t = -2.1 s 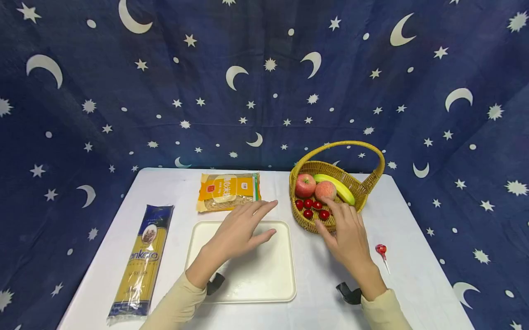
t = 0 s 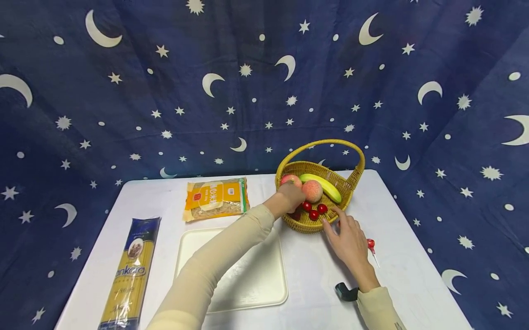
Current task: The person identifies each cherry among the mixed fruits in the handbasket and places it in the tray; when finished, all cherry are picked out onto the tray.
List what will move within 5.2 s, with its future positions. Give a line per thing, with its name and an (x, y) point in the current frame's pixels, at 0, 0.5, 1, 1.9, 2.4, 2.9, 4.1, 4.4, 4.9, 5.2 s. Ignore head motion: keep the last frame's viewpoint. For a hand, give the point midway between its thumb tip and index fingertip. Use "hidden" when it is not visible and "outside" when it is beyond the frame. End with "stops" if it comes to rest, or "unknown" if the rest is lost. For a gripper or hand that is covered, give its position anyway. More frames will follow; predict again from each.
dark red cherry: hidden (308, 200) (298, 208) (204, 232) (194, 246) (199, 250) stops
left hand: (296, 205) (309, 205) (303, 210) (211, 232) (200, 248) (203, 250) (272, 217) (286, 215) (296, 213) (299, 211)

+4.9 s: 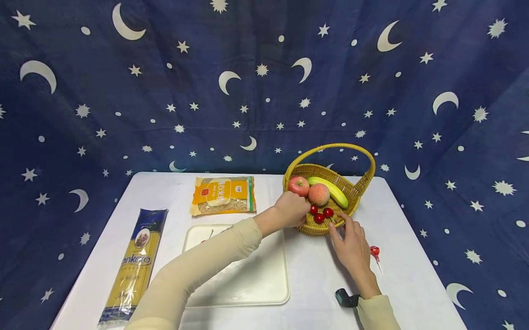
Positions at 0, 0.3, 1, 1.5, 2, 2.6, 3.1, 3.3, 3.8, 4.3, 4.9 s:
dark red cherry: hidden hidden hidden hidden (314, 209) (312, 201) (302, 200) (295, 200) (278, 205) (261, 210) (232, 232)
left hand: (304, 214) (307, 213) (306, 212) (306, 214) (313, 212) (318, 204) (309, 202) (302, 202) (285, 207) (266, 212) (235, 234)

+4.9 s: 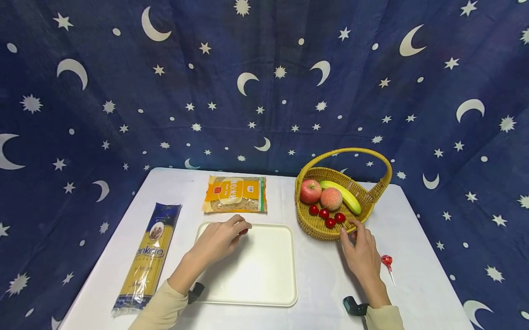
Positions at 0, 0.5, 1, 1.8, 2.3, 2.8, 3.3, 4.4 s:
dark red cherry: (243, 231) (239, 240) hidden hidden hidden (232, 238) stops
left hand: (247, 233) (242, 242) (242, 239) (268, 226) (297, 221) (319, 219) (322, 214) (318, 216)

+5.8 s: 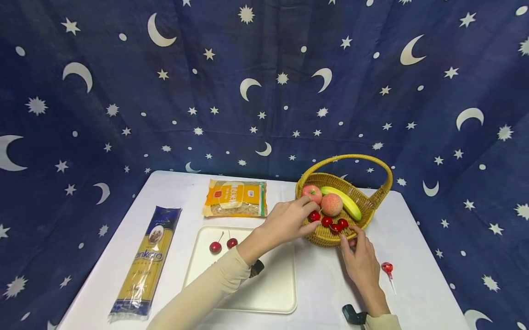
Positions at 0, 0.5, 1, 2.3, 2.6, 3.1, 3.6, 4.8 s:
dark red cherry: (314, 216) (283, 216) (258, 222) (260, 244) (260, 245) (260, 244) hidden hidden
left hand: (320, 218) (290, 218) (265, 224) (263, 249) (263, 249) (265, 246) (278, 235) (329, 227)

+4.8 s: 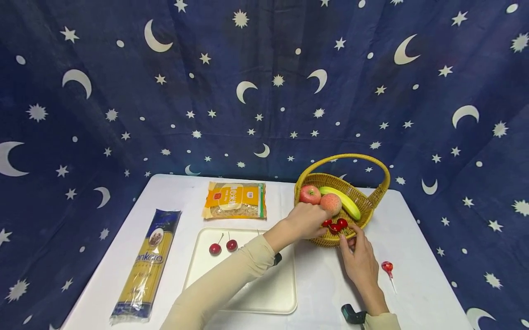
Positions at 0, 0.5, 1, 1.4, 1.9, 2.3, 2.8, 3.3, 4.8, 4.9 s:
dark red cherry: (327, 223) (327, 223) (327, 223) (327, 222) (326, 221) (325, 220) (321, 214) (296, 223) (204, 257) (204, 260)
left hand: (327, 226) (334, 224) (332, 223) (329, 225) (326, 228) (329, 225) (328, 217) (303, 225) (210, 256) (209, 261)

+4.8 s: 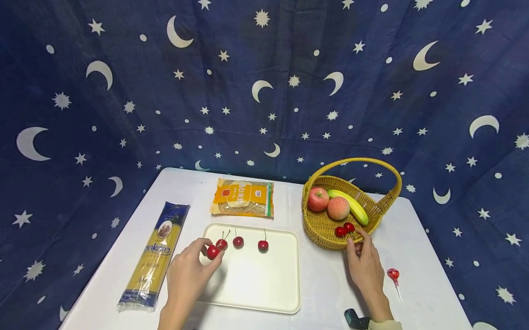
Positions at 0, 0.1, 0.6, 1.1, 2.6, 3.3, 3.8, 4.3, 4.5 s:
dark red cherry: (212, 252) (211, 255) (212, 270) (213, 272) hidden (215, 270) (215, 270) hidden hidden
left hand: (218, 252) (217, 256) (217, 271) (218, 275) (238, 254) (286, 240) (315, 233) (338, 233) (342, 232)

